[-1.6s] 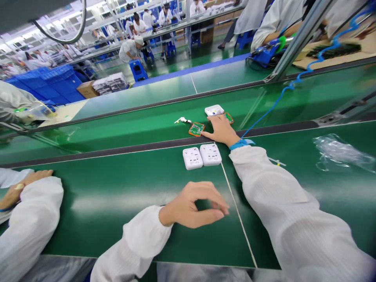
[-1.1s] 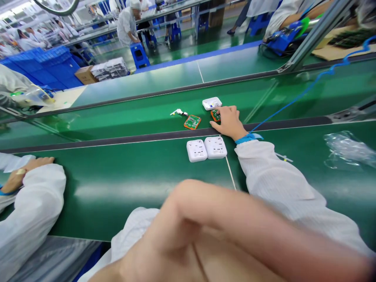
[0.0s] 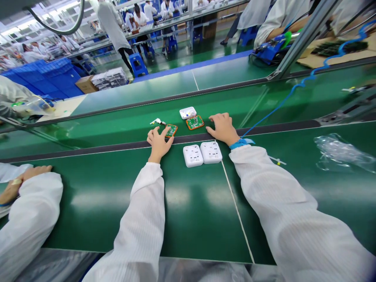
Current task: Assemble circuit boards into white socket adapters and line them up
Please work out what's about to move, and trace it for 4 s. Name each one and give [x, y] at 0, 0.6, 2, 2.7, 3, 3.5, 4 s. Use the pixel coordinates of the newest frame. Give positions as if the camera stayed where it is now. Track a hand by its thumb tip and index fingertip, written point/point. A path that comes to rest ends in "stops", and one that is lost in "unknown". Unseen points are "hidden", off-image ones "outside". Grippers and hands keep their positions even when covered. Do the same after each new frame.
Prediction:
orange-rimmed green circuit board: [170, 131] [164, 129] [189, 209] [193, 219] [196, 221] [198, 220] [200, 213]
left hand: [172, 136]/[169, 128] [168, 131]/[156, 127] [184, 183]/[185, 184] [199, 205]/[190, 187] [194, 186]/[192, 186] [206, 198]/[199, 191] [206, 192]/[199, 190]
right hand: [208, 128]/[209, 120] [210, 125]/[209, 118] [195, 185]/[190, 184] [193, 183]/[188, 177] [206, 191]/[203, 191] [210, 184]/[207, 182] [207, 187]/[205, 188]

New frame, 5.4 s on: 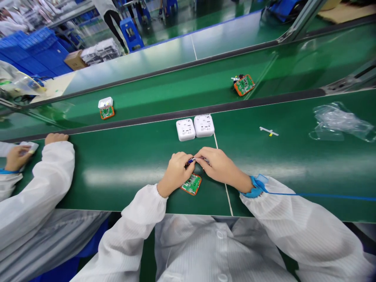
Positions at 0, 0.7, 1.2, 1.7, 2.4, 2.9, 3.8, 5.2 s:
orange-rimmed green circuit board: [192, 184] [191, 184] [210, 176] [216, 170] [207, 170] [206, 170] hidden hidden
white socket adapter cover: [186, 128] [186, 128] [190, 124] [203, 124] [190, 162] [192, 161] [190, 158] [192, 157]
left hand: [193, 160]/[193, 161] [194, 161]/[192, 165] [205, 136]/[206, 122] [206, 129]/[205, 118] [191, 150]/[189, 155] [193, 154]/[192, 154] [185, 142]/[191, 147] [184, 140]/[191, 148]
right hand: [198, 157]/[196, 162] [196, 157]/[194, 163] [208, 150]/[209, 145] [210, 147]/[205, 143] [197, 154]/[189, 157] [196, 153]/[194, 157] [190, 154]/[190, 160] [191, 155]/[191, 159]

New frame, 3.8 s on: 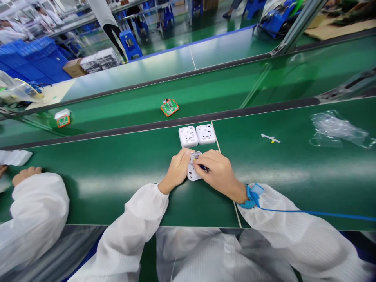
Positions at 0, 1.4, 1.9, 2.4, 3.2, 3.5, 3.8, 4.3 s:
orange-rimmed green circuit board: hidden hidden hidden [207, 161] [211, 164] [211, 164] [210, 165] [218, 164]
left hand: [190, 150]/[196, 155] [190, 148]/[195, 155] [189, 150]/[194, 156] [194, 156]/[199, 157] [195, 167]/[200, 155] [195, 166]/[201, 155] [193, 167]/[200, 155] [195, 164]/[197, 154]
right hand: [196, 162]/[195, 168] [197, 163]/[196, 167] [198, 165]/[198, 167] [197, 166]/[205, 160] [197, 167]/[199, 155] [198, 167]/[199, 155] [197, 170]/[198, 153] [210, 179]/[205, 147]

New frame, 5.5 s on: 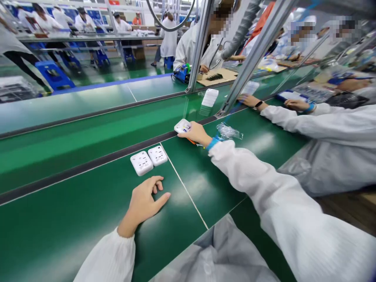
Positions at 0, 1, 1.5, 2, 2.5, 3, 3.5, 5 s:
orange-rimmed green circuit board: [193, 141] [150, 118] [113, 121] stops
white socket adapter cover: [183, 127] [119, 103] stops
stack of white adapter covers: [210, 98] [210, 98] [195, 98] [186, 98] [179, 98] [173, 101] [173, 101] [155, 113]
left hand: [165, 192]/[162, 181] [162, 189]/[162, 186] [170, 196]/[167, 190] [163, 194]/[163, 191] [159, 190]/[161, 189] [159, 190]/[161, 189] [143, 175]/[148, 174] [159, 127]/[159, 112]
right hand: [177, 135]/[185, 127] [155, 129]/[157, 130] unknown

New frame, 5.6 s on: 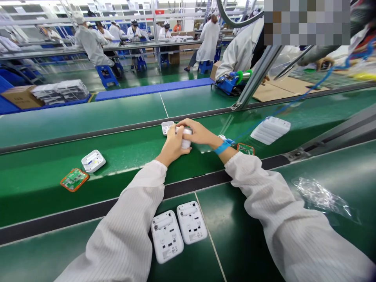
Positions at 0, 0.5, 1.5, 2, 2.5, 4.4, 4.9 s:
stack of white adapter covers: [184, 137] [172, 142] [181, 124] outside outside outside outside
left hand: [190, 149]/[185, 127] [160, 127]/[147, 111] unknown
right hand: [181, 135]/[176, 127] [172, 155]/[166, 136] [175, 135]/[169, 121] [230, 272]/[221, 235] [226, 264]/[230, 230] outside/[219, 276] outside

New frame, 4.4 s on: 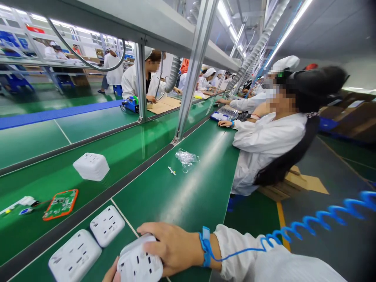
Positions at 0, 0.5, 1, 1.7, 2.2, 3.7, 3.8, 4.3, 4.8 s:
stack of white adapter covers: [140, 262] [144, 260] [134, 236] [122, 208] [130, 204] [105, 239] [103, 239] [124, 217] [124, 217]
stack of white adapter covers: [91, 167] [91, 167] [91, 167] [91, 167] [91, 167] [91, 167] [91, 167] outside outside

